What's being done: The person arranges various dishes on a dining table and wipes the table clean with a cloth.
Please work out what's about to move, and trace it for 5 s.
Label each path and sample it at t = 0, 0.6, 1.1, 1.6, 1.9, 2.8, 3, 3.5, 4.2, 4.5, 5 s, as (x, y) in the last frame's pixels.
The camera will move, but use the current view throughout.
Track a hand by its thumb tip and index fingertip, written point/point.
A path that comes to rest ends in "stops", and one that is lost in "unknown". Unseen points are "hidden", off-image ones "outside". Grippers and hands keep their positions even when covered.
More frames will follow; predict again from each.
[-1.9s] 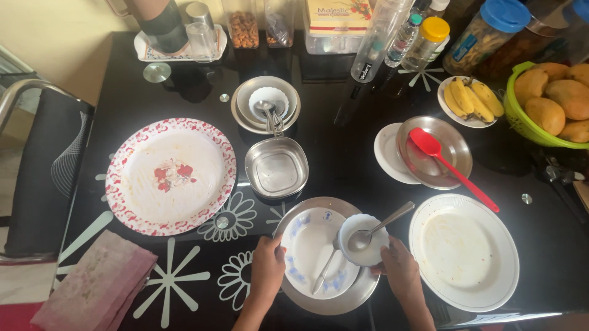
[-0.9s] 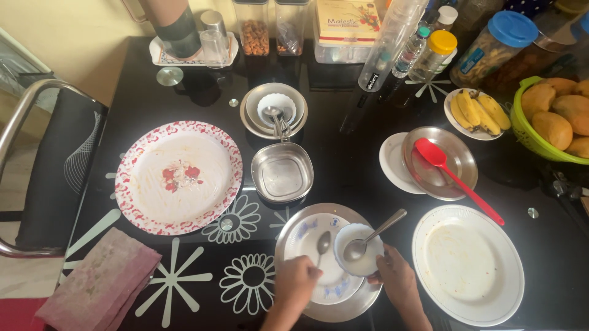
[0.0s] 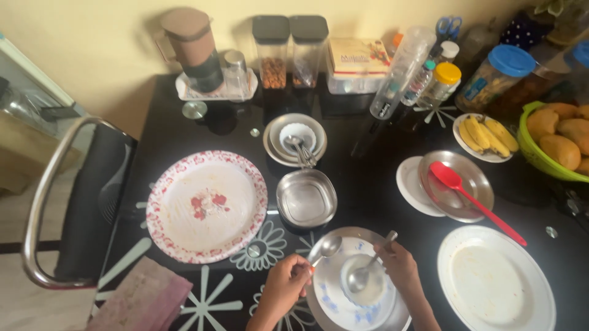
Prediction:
steel spoon: (321, 256) (275, 148) (286, 141) hidden hidden hidden hidden hidden hidden hidden hidden
steel spoon: (372, 262) (334, 144) (304, 130) hidden hidden hidden hidden hidden hidden hidden hidden
small white scalloped bowl: (363, 279) (363, 279) (363, 279) (363, 279) (364, 276) (374, 256) (370, 208) (355, 171) (363, 148) (337, 131) (300, 143)
white scalloped bowl with spoons: (297, 139) (297, 139) (297, 139) (297, 139) (297, 139) (297, 132) (298, 133) (297, 138) (295, 135) (281, 117) (281, 118)
left hand: (311, 270)/(310, 272) (272, 160)/(277, 160) (290, 141)/(297, 146) (274, 145)/(277, 140) (270, 133)/(271, 121) (280, 137)/(289, 114) (284, 143)/(301, 116) (285, 157)/(308, 124) (287, 156)/(300, 118) (268, 137)/(284, 95) (267, 137)/(283, 97)
right hand: (379, 248)/(380, 252) (352, 144)/(345, 142) (309, 125)/(309, 122) (339, 154)/(338, 150) (383, 257)/(382, 250) (390, 247)/(396, 241) (386, 200)/(393, 195) (371, 162)/(376, 158) (379, 143)/(383, 139) (353, 123)/(355, 119) (301, 133)/(305, 132)

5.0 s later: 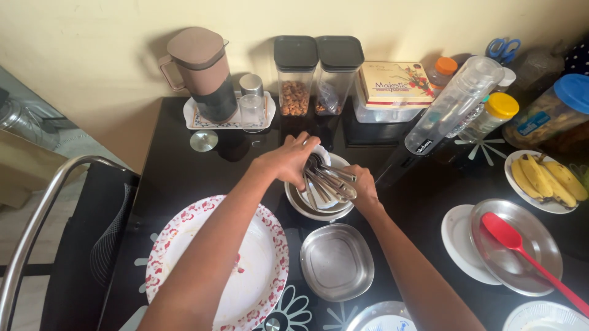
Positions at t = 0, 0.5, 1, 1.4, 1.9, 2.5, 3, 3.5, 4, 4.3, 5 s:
white scalloped bowl with spoons: (313, 163) (323, 175) (324, 177) (325, 176) (310, 178) (320, 177) stops
small steel plate: (515, 247) (515, 247) (515, 247) (515, 247) (515, 247) (515, 247) (514, 240) (517, 253) outside outside outside
red silicone spatula: (533, 261) (533, 261) (533, 261) (533, 261) (533, 261) (533, 261) (547, 260) (553, 272) outside outside outside
left hand: (298, 191)/(318, 141) (311, 203)/(328, 157) (318, 207)/(328, 158) (318, 203)/(326, 150) (307, 192)/(302, 158) (441, 273)/(441, 263) (474, 249)/(465, 244) (468, 260)/(457, 253) outside/(437, 320) outside (380, 326)/(382, 309)
right hand: (335, 180)/(339, 178) (365, 172)/(358, 168) (362, 185)/(355, 186) (375, 189)/(363, 187) (425, 220)/(424, 211) (560, 301)/(558, 288) (553, 280)/(558, 266) (554, 298)/(560, 286) outside outside outside

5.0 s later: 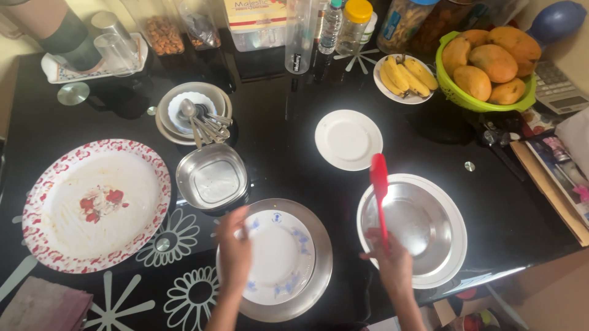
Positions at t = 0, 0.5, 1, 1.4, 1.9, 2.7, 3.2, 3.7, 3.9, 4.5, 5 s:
white plate with blue flowers: (271, 257) (271, 257) (317, 232) (407, 223) (436, 214) (495, 195) (495, 195) (495, 195) (495, 195) hidden hidden
large steel plate: (275, 260) (278, 258) (319, 236) (399, 229) (413, 228) (415, 226) (415, 226) (415, 226) (415, 226) (415, 226) (410, 230)
red silicone spatula: (381, 204) (330, 212) (386, 199) (469, 204) (472, 205) (452, 198) (457, 199) (455, 200) (447, 204) (457, 202) (440, 197)
small white plate: (349, 140) (349, 140) (349, 140) (349, 140) (349, 140) (347, 139) (353, 155) (388, 191) (401, 211) (414, 219) (409, 229)
left hand: (246, 222)/(247, 208) (226, 262)/(224, 256) (274, 235)/(266, 221) (360, 219)/(353, 202) (375, 222)/(364, 200) (330, 153)/(325, 152) (325, 173)/(326, 167) (354, 200)/(353, 193) (367, 214)/(368, 209) (381, 223)/(375, 215) (375, 226)/(351, 209)
right hand: (376, 239)/(373, 233) (338, 248)/(336, 238) (382, 237)/(380, 228) (461, 234)/(456, 230) (466, 235)/(464, 232) (449, 233)/(451, 225) (445, 231)/(445, 227) (441, 230)/(441, 228) (438, 232)/(441, 233) (446, 230)/(453, 230) (442, 227)/(447, 224)

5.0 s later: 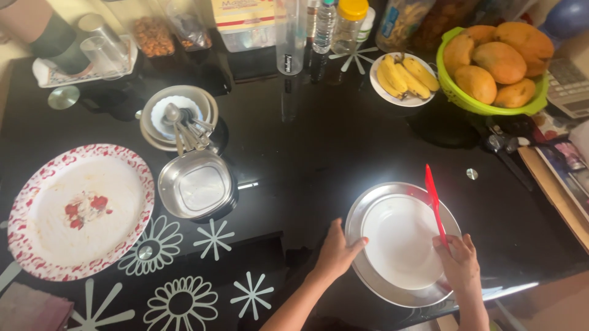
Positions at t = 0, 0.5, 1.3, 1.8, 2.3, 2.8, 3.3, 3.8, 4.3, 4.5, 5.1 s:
large steel plate: (403, 244) (388, 248) (211, 258) (89, 242) (106, 207) (108, 205) (113, 204) stops
red silicone spatula: (436, 209) (422, 204) (220, 201) (36, 199) (64, 166) (73, 162) (83, 165) (104, 177) (116, 186) (114, 192) (103, 191)
small white plate: (403, 241) (388, 245) (221, 254) (96, 236) (112, 202) stops
left hand: (365, 238)/(342, 219) (348, 247)/(330, 232) (136, 299)/(126, 277) (25, 274)/(17, 260) (50, 227)/(41, 217) (38, 222)/(42, 214) (15, 232)/(15, 224) (33, 238)/(42, 235) (30, 237)/(38, 235) (28, 237)/(35, 235) (111, 186)/(118, 174)
right hand: (438, 239)/(445, 236) (426, 238)/(429, 237) (256, 225)/(263, 222) (92, 216)/(104, 211) (103, 184)/(115, 181) (111, 182)/(121, 182) (122, 191)/(135, 179) (150, 211)/(148, 183) (155, 211)/(151, 188) (153, 209)/(151, 190) (227, 166)/(229, 162)

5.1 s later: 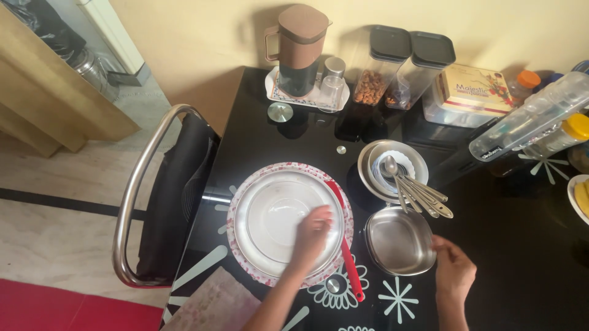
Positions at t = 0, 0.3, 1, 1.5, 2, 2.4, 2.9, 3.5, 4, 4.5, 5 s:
white scalloped bowl with spoons: (394, 169) (394, 169) (390, 168) (410, 190) (410, 234) (406, 237) (408, 236) (421, 238) (323, 208) (288, 209) (292, 208)
nested round steel bowls: (393, 171) (393, 171) (390, 170) (410, 191) (409, 236) (406, 237) (407, 235) (421, 238) (321, 209) (289, 210) (291, 209)
left hand: (330, 220)/(330, 207) (370, 224)/(353, 210) (361, 175)/(359, 168) (377, 195)/(372, 188) (382, 242)/(373, 237) (370, 241)/(365, 238) (375, 228)/(366, 243) (388, 230)/(381, 244) (282, 202)/(281, 213) (248, 202)/(248, 214) (242, 204)/(243, 211)
right hand: (436, 243)/(434, 238) (442, 226)/(436, 221) (426, 182)/(420, 179) (455, 210)/(448, 204) (459, 254)/(450, 246) (457, 249)/(445, 245) (449, 233)/(436, 239) (466, 238)/(450, 243) (367, 206)/(357, 209) (331, 205)/(325, 215) (345, 207)/(336, 217)

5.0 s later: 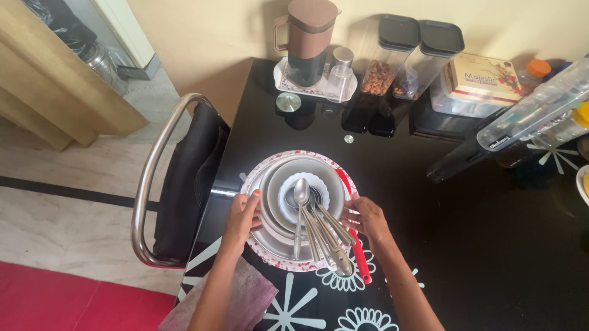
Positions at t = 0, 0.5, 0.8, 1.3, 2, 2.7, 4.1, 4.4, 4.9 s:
pink cloth: (232, 296) (232, 296) (232, 296) (232, 296) (232, 296) (232, 296) (232, 296) (232, 296) (223, 311)
left hand: (255, 192)/(255, 199) (264, 205)/(260, 202) (263, 204)/(261, 200) (263, 203)/(261, 201) (261, 202)/(256, 199) (266, 204)/(262, 201) (259, 202)/(239, 209) (231, 221)/(227, 217) (229, 282)/(218, 274)
right hand: (356, 197)/(346, 206) (345, 203)/(340, 206) (343, 203)/(339, 205) (341, 208)/(340, 206) (338, 202)/(337, 199) (341, 205)/(340, 202) (359, 200)/(358, 204) (375, 219)/(377, 216) (297, 316)/(294, 310)

